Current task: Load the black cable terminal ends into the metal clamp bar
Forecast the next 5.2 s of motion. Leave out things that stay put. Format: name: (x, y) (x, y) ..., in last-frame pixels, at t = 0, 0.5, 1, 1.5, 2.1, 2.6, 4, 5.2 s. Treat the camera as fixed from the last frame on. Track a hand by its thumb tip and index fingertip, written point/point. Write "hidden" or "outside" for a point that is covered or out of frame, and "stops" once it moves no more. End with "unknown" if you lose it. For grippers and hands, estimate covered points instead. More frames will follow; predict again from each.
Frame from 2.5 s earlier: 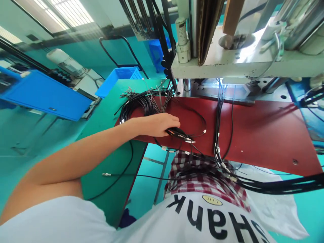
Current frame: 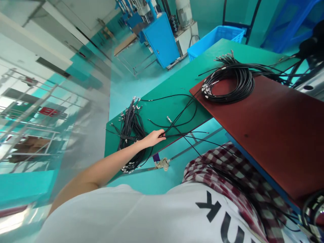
left hand: (167, 138)/(164, 137) (185, 123)/(185, 114) unknown

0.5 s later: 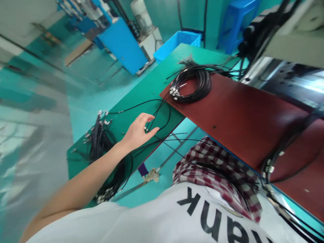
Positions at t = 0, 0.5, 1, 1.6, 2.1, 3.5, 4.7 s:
metal clamp bar: outside outside outside (307, 116) (267, 99) (305, 109) (301, 116)
left hand: (156, 130)/(154, 121) outside outside (296, 111)/(296, 109) (269, 103)/(260, 105) (315, 104)/(298, 113) (309, 109)/(298, 118)

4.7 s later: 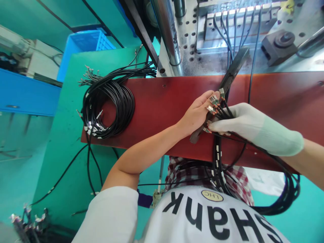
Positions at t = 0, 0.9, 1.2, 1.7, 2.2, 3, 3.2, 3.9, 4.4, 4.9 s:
metal clamp bar: (222, 93) (218, 87) (218, 89) (217, 88) (219, 88) (221, 90) (222, 91) stops
black cable bundle with metal terminals: (291, 189) (295, 188) (295, 187) (295, 185) (293, 184) (299, 185) (301, 185) (311, 185) (307, 182) (305, 182)
left hand: (221, 90)/(218, 102) (218, 88)/(215, 101) (218, 88)/(216, 100) (216, 89)/(214, 103) (221, 89)/(214, 104) (221, 89)/(219, 104) (222, 90)/(217, 106) (225, 90)/(217, 104) (223, 89)/(217, 102) (227, 94)/(218, 106)
right hand: (209, 127)/(221, 132) (216, 120)/(213, 118) (221, 119)/(223, 117) (215, 117)/(223, 125) (225, 117)/(220, 116) (223, 109)/(233, 121) (222, 108)/(230, 118) (254, 91)/(250, 104) (237, 96)/(243, 116) (228, 103)/(232, 111)

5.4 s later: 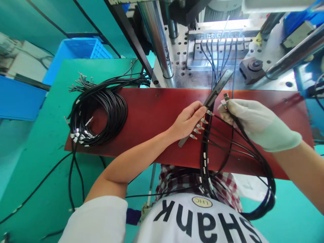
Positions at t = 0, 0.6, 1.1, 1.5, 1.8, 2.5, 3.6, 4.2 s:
black cable bundle with metal terminals: (270, 184) (268, 183) (265, 178) (262, 174) (259, 174) (256, 172) (252, 192) (251, 196)
right hand: (229, 103)/(223, 114) (214, 105)/(218, 115) unknown

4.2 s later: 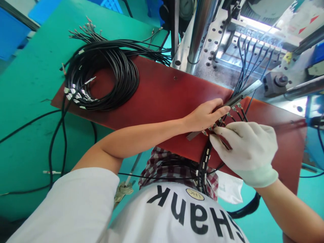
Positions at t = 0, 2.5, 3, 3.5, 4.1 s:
metal clamp bar: (226, 108) (233, 115) stops
second metal clamp bar: (257, 44) hidden hidden (234, 92) (224, 85)
black cable bundle with metal terminals: (256, 197) (287, 185) stops
black cable bundle with white labels: (205, 159) (196, 147) (180, 154) (163, 161) (156, 150)
left hand: (236, 107)/(220, 115) (273, 90)/(262, 94) unknown

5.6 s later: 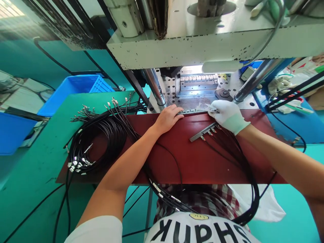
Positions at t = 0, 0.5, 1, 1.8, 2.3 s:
metal clamp bar: (208, 130) (208, 130) (208, 130) (217, 121) (208, 125)
black cable bundle with metal terminals: (252, 182) (252, 182) (252, 182) (269, 189) (249, 185)
black cable with metal plug: (267, 186) (267, 186) (267, 186) (261, 156) (263, 175)
left hand: (183, 116)/(184, 112) (185, 118)/(186, 112) (185, 118)/(185, 113) (216, 127)/(216, 125) (214, 127)/(217, 123)
right hand: (210, 110)/(214, 112) (300, 181)/(304, 180) outside/(323, 174) (246, 124)/(241, 129) (266, 142)/(258, 134)

